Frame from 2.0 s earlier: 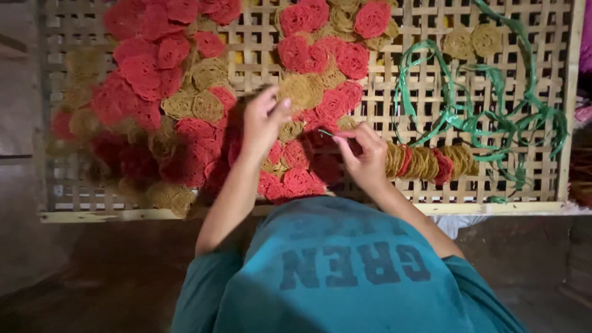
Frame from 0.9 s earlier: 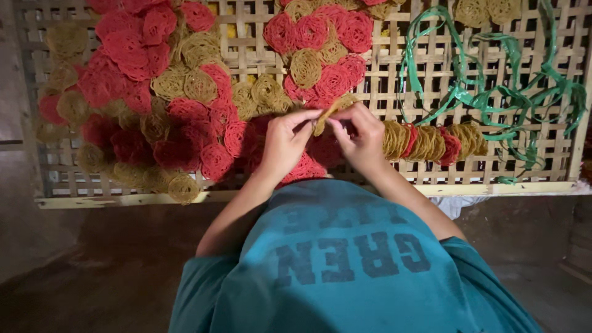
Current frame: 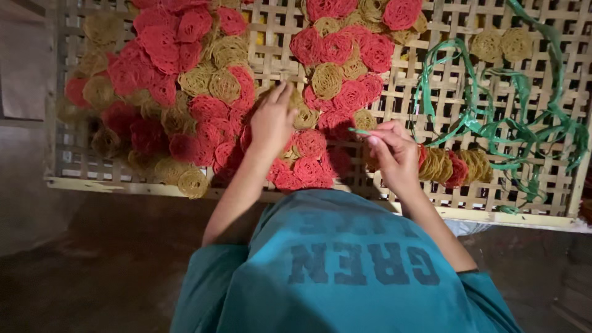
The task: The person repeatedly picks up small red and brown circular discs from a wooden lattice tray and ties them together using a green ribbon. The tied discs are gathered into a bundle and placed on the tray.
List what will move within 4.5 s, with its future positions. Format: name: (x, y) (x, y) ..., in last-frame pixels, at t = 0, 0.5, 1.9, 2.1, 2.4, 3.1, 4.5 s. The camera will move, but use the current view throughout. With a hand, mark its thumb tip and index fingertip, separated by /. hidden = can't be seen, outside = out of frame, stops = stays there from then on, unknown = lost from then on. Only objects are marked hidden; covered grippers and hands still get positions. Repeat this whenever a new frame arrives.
brown lacy disc: (290, 98) (330, 122) (382, 149) (379, 150) hidden hidden hidden
brown lacy disc: hidden hidden hidden hidden (302, 110) (346, 117) hidden
left hand: (298, 101)/(291, 79) (313, 117)/(323, 111) (327, 89)/(330, 72) (304, 124)/(299, 100) (304, 104)/(299, 98) (338, 125)/(346, 102) (288, 100)/(291, 91)
right hand: (370, 140)/(364, 135) (352, 136)/(355, 129) (404, 131)/(393, 138) (398, 131)/(387, 135) (358, 136)/(360, 132) (350, 135)/(355, 131) (365, 137)/(367, 133)

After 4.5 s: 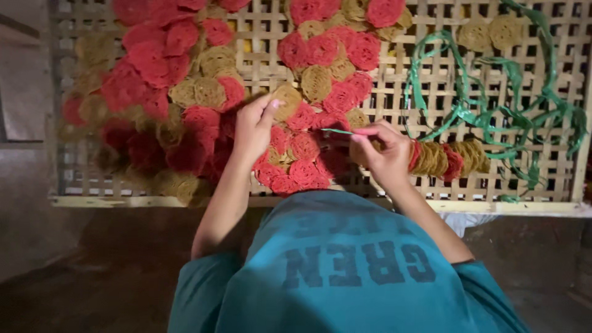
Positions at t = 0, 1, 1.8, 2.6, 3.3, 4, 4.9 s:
green plastic ribbon: (474, 117) (477, 116) (475, 116) (479, 115) (481, 114) (494, 117) (488, 117)
brown lacy disc: (286, 102) (349, 135) (361, 150) hidden hidden hidden hidden
brown lacy disc: hidden hidden (277, 114) (326, 116) (347, 138) (361, 145) hidden
left hand: (277, 104)/(280, 95) (338, 135)/(344, 128) (279, 124)/(275, 105) (322, 118)/(325, 94) (337, 132)/(342, 128) (352, 16)/outside (335, 105)/(336, 96)
right hand: (355, 136)/(357, 131) (356, 134)/(362, 122) (369, 136)/(364, 136) (348, 130)/(353, 126) (365, 142)/(365, 133) (373, 140)/(365, 143) (352, 124)/(359, 122)

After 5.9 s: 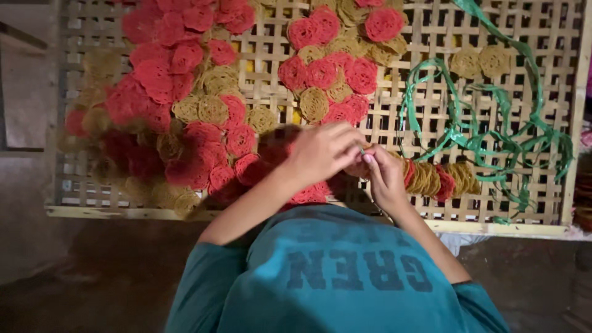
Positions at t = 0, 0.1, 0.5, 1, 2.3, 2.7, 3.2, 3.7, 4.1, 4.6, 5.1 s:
brown lacy disc: hidden hidden (242, 79) (296, 102) (353, 141) (350, 148) (353, 162) hidden hidden hidden hidden
brown lacy disc: hidden hidden hidden hidden hidden hidden hidden (309, 142) (317, 137) (328, 142) (334, 143)
left hand: (353, 152)/(354, 144) (306, 109)/(308, 94) (236, 82)/(230, 78) (284, 105)/(280, 94) (339, 145)/(347, 130) (339, 150)/(347, 140) (348, 144)/(350, 137) (301, 150)/(307, 143) (307, 126)/(308, 122) (319, 133)/(319, 127) (331, 148)/(329, 141)
right hand: (367, 152)/(362, 156) (368, 153)/(362, 158) (364, 152)/(357, 158) (355, 153)/(350, 152) (353, 148)/(353, 144) (353, 153)/(355, 152) (355, 154)/(353, 146) (350, 156)/(346, 152) (335, 153)/(338, 152) stops

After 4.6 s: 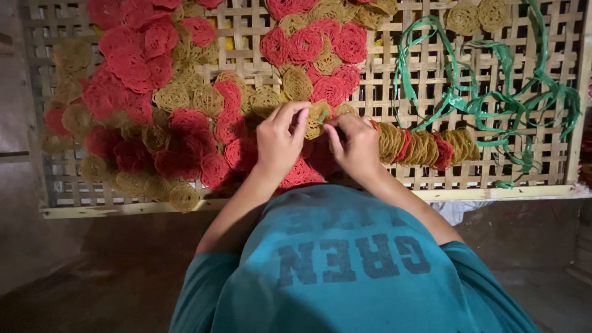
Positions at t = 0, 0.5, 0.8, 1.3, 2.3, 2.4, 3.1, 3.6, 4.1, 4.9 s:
green plastic ribbon: (464, 105) (464, 106) (462, 105) (461, 103) (460, 106) (460, 106) (459, 103) (459, 104) (457, 107) (451, 105)
brown lacy disc: (316, 118) (323, 119) (331, 126) (326, 139) hidden hidden hidden hidden hidden hidden
brown lacy disc: hidden hidden hidden hidden (309, 129) (309, 129) (321, 135) (331, 143) hidden hidden
red lacy disc: hidden hidden hidden hidden hidden hidden (236, 155) (236, 155) (236, 155) (248, 145)
left hand: (306, 110)/(306, 103) (320, 125)/(317, 117) (330, 145)/(331, 132) (319, 143)/(323, 132) (308, 140)/(312, 126) (309, 141)/(312, 127) (310, 147)/(320, 127) (322, 146)/(324, 138) (329, 133)/(326, 129) (248, 138)/(232, 133)
right hand: (327, 126)/(332, 126) (325, 131)/(331, 128) (332, 131)/(347, 115) (335, 138)/(344, 131) (331, 134)/(333, 128) (331, 135)/(331, 128) (331, 135)/(334, 110) (338, 144)/(340, 135) (347, 134)/(344, 136) (348, 125)/(348, 124)

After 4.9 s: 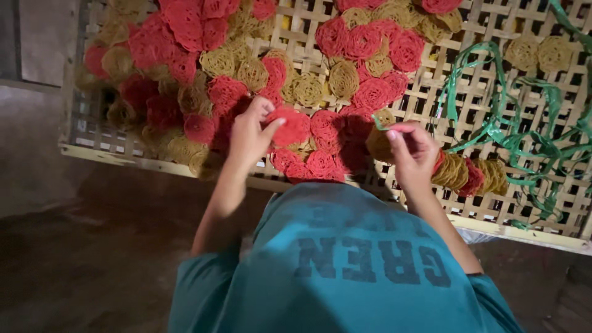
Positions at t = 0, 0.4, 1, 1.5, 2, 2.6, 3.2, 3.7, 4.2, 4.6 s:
green plastic ribbon: (504, 132) (512, 134) (512, 134) (511, 136) (514, 136) (506, 136) (513, 139) stops
red lacy disc: (289, 127) (337, 114) (348, 112) (358, 113) (364, 121) (369, 145) hidden hidden hidden hidden
red lacy disc: hidden hidden hidden hidden hidden hidden (315, 85) (317, 84) (324, 86) (348, 108)
brown lacy disc: hidden hidden (307, 88) (307, 88) (307, 88) (307, 88) (317, 102) (332, 98) (340, 113) hidden
left hand: (284, 120)/(270, 111) (325, 107)/(333, 91) (332, 110)/(340, 90) (343, 115)/(351, 92) (350, 125)/(358, 118) (291, 121)/(309, 97) (297, 99)/(301, 82) (312, 96)/(315, 68) (315, 86)/(318, 75) (336, 108)/(334, 100)
right hand: (390, 130)/(390, 129) (362, 132)/(365, 131) (355, 132)/(359, 131) (355, 129)/(361, 130) (359, 136)/(376, 122) (384, 135)/(380, 136) (369, 133)/(371, 134) (369, 131)/(369, 129) (361, 129)/(364, 124) (360, 126)/(367, 124)

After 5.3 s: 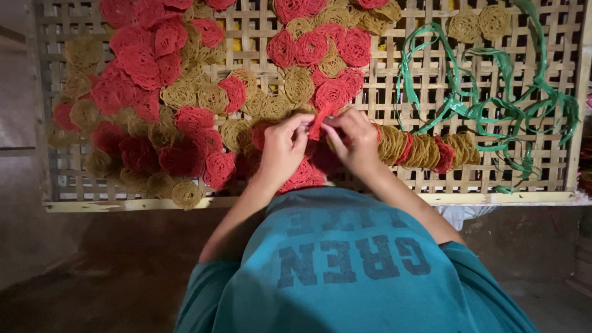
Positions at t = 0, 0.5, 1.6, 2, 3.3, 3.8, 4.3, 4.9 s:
green plastic ribbon: (465, 109) (476, 114) (464, 116) (487, 106) (463, 107) (456, 109) stops
red lacy disc: (319, 120) (344, 137) (336, 143) hidden hidden hidden hidden hidden
red lacy disc: (282, 49) (282, 49) (282, 49) (282, 49) (278, 53) (271, 88) stops
brown lacy disc: hidden hidden hidden hidden (298, 83) (287, 114) (305, 120) (313, 119)
left hand: (306, 126)/(313, 113) (332, 133)/(337, 130) (258, 104)/(250, 80) (315, 140)/(334, 116) (303, 95)/(283, 77) (283, 108)/(268, 79) (298, 117)/(291, 108) (308, 118)/(301, 102)
right hand: (325, 128)/(330, 122) (346, 143)/(349, 126) (354, 134)/(344, 124) (338, 140)/(329, 137) (332, 126)/(333, 126) (327, 124)/(330, 121) (326, 129)/(328, 127) (325, 129)/(327, 124)

